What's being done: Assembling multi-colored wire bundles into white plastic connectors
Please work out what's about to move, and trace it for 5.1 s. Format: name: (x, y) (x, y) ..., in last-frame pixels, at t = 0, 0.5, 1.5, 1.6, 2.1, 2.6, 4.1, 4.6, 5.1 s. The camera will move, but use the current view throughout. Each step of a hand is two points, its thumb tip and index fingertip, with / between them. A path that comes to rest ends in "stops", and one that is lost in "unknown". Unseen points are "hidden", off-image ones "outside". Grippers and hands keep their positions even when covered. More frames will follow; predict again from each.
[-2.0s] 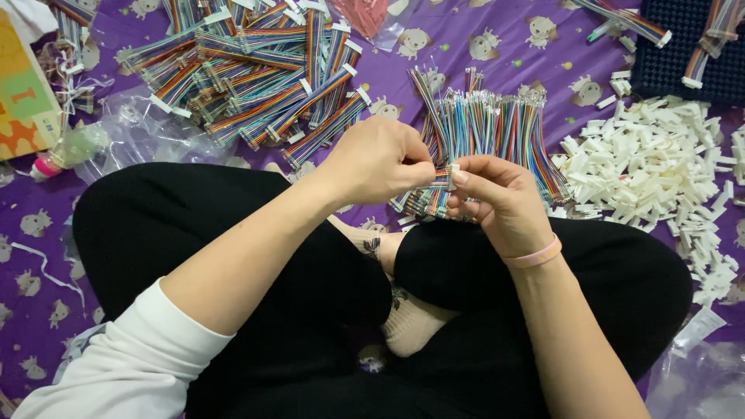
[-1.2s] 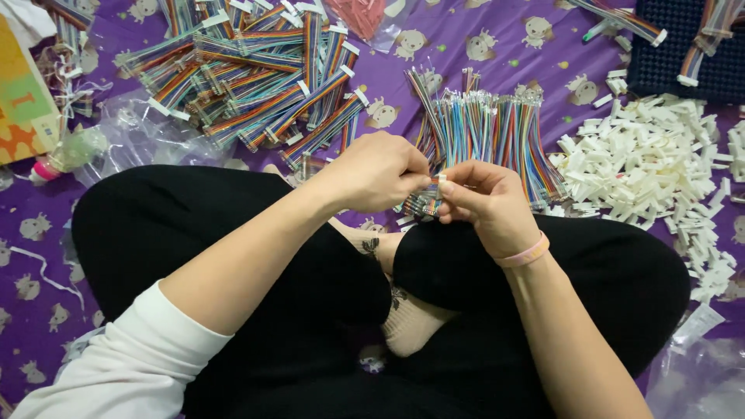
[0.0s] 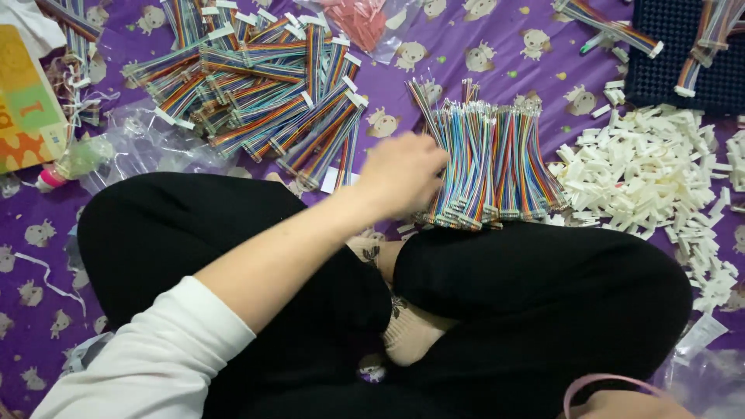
multi-colored wire bundle: hidden hidden hidden hidden hidden hidden (482, 98) (461, 113) (430, 130)
handful of white plastic connectors: hidden hidden (730, 150) (718, 152) (486, 184) (498, 192) (484, 214) (482, 211) (480, 208)
left hand: (435, 183)/(440, 165) (455, 210)/(461, 184) (477, 220)/(475, 215) (486, 209)/(481, 206) (444, 124)/(463, 123) (483, 201)/(483, 198) (475, 174)/(477, 174) (461, 167)/(459, 172) (434, 76)/(442, 82)

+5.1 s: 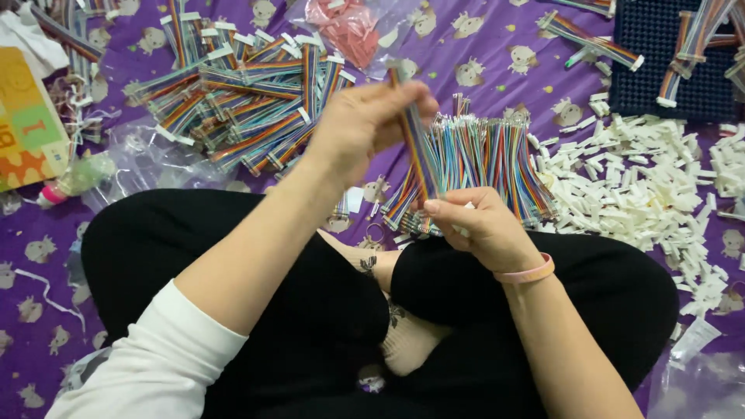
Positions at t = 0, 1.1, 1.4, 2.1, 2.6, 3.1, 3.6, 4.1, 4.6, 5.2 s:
multi-colored wire bundle: (416, 142) (407, 225) (404, 225) (404, 216) (413, 201) (398, 219) (401, 214) (384, 221) (374, 213) (372, 212)
handful of white plastic connectors: (466, 215) (482, 205) (477, 212) (479, 212) (480, 201) (472, 212) (477, 207) (468, 201) (481, 202) (478, 204)
left hand: (416, 92)/(425, 98) (453, 197)/(454, 193) (446, 196)/(445, 193) (448, 189)/(448, 188) (450, 179)/(449, 182) (448, 211)/(453, 210) (451, 206)/(457, 204) (439, 223)/(441, 223) (422, 218)/(422, 223) (421, 219)/(418, 223)
right hand: (423, 204)/(444, 228) (461, 166)/(450, 173) (459, 170)/(452, 184) (469, 161)/(463, 204) (480, 156)/(447, 156) (456, 181)/(450, 166) (457, 192)/(448, 180) (445, 210)/(436, 193) stops

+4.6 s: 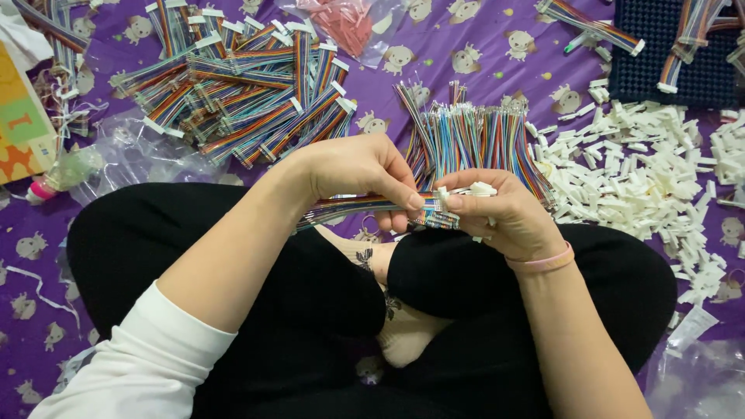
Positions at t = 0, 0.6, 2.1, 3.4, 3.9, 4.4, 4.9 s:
handful of white plastic connectors: (480, 193) (477, 195) (479, 200) (479, 220) (481, 208) (477, 226) (484, 229)
white plastic connector: (443, 198) (440, 198) (443, 189) hidden (450, 170) (447, 183) (444, 197)
left hand: (419, 211)/(419, 215) (417, 211)/(414, 215) (423, 207)/(424, 207) (430, 201)/(431, 200) (437, 203)/(440, 201) (437, 193)/(440, 192) (420, 211)/(424, 214)
right hand: (447, 205)/(438, 187) (444, 204)/(437, 186) (449, 191)/(437, 175) (453, 176)/(438, 177) (453, 174)/(440, 165) (444, 196)/(432, 188) (450, 193)/(432, 186)

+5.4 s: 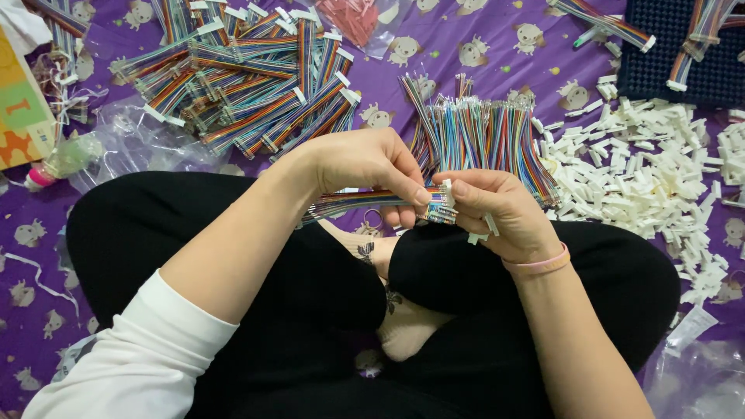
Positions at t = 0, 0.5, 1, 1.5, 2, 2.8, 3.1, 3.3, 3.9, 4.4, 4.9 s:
multi-colored wire bundle: (371, 200) (371, 200) (371, 201) (372, 199) (370, 201) (381, 198) (385, 195) (385, 196) (387, 202) (385, 204) (375, 208)
handful of white plastic connectors: (488, 225) (488, 228) (492, 228) (487, 225) (486, 225) (482, 213) (483, 211) (478, 214) (472, 213) (478, 208) (480, 219)
white plastic connector: (447, 192) (445, 195) (444, 199) (445, 193) (443, 195) hidden hidden hidden hidden (456, 178) (443, 189)
left hand: (423, 208)/(426, 211) (421, 207)/(424, 208) (421, 211)/(422, 211) (423, 205)/(424, 206) (422, 209)/(423, 209) (435, 190)/(436, 188) (440, 182)/(440, 182) (442, 181)/(441, 183) (445, 183)/(447, 184) (446, 186)/(450, 191) (438, 208)/(439, 209)
right hand: (452, 188)/(436, 178) (451, 194)/(437, 180) (449, 205)/(435, 185) (448, 198)/(433, 179) (448, 200)/(433, 182) (457, 177)/(444, 172) (467, 165)/(448, 163) (460, 166)/(445, 171) (459, 158)/(443, 166) (462, 175)/(448, 142) (450, 194)/(442, 189)

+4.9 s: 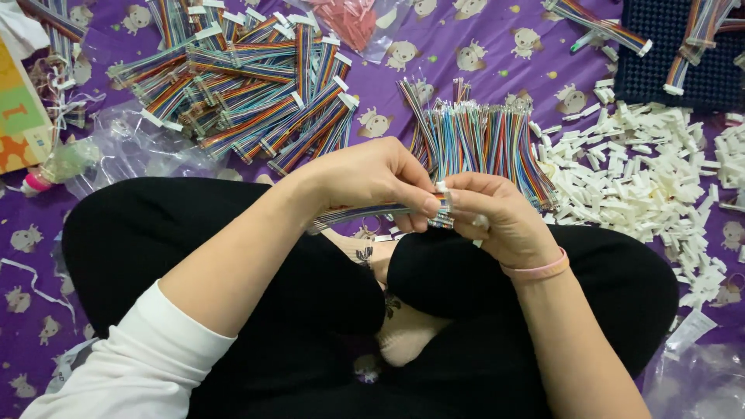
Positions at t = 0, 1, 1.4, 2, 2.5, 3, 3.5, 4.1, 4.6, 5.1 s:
multi-colored wire bundle: (375, 211) (369, 207) (369, 209) (363, 212) (427, 189) (433, 181) (431, 173) (318, 142) stops
multi-colored wire bundle: hidden hidden hidden hidden hidden hidden hidden hidden (464, 150) (460, 116)
handful of white plastic connectors: (478, 221) (477, 208) (472, 202) (468, 199) (475, 194) (472, 188) (476, 180) (532, 185) (505, 194) (476, 204)
white plastic connector: (442, 192) (437, 200) (435, 199) (431, 196) (438, 187) (442, 179) (443, 169) (337, 94) stops
left hand: (437, 211)/(438, 212) (423, 213)/(422, 215) (421, 211)/(418, 213) (420, 210)/(418, 215) (422, 195)/(415, 210) (425, 179)/(421, 195) (431, 183)/(422, 191) (469, 210)/(442, 182) (465, 172)/(446, 187) (464, 148)/(466, 163)
right hand: (449, 196)/(441, 192) (444, 204)/(436, 192) (438, 201)/(434, 192) (432, 201)/(432, 193) (435, 188)/(438, 182) (440, 181)/(441, 176) (444, 173)/(444, 168) (564, 122)/(531, 134) (476, 168)/(474, 193) (465, 167)/(452, 201)

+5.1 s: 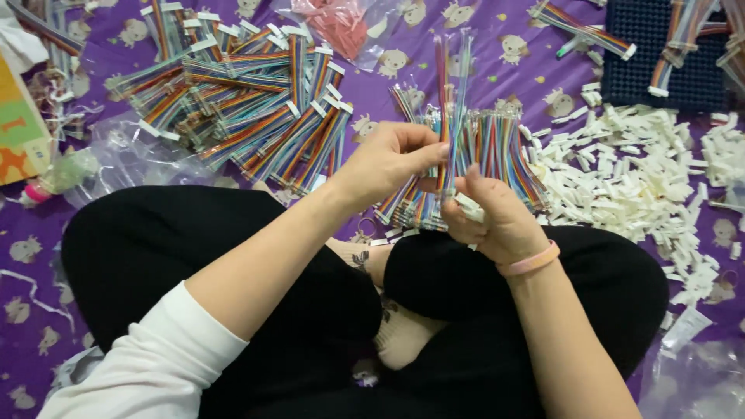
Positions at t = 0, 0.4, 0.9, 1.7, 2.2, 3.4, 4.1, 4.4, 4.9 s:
multi-colored wire bundle: (451, 122) (456, 120) (416, 146) (401, 222) (401, 218) (384, 207) (371, 206) stops
handful of white plastic connectors: (469, 207) (469, 217) (474, 214) (481, 209) (480, 209) (477, 222) (489, 222) stops
left hand: (455, 153)/(458, 168) (452, 172)/(451, 185) (422, 108)/(430, 116) (457, 190)/(460, 193) (452, 191)/(451, 189) (443, 197)/(447, 197) (424, 213)/(425, 215) stops
right hand: (457, 171)/(446, 205) (441, 195)/(441, 205) (425, 214)/(420, 217) (466, 159)/(448, 165) (466, 162)/(446, 167) (447, 190)/(437, 178) (448, 202)/(433, 185) stops

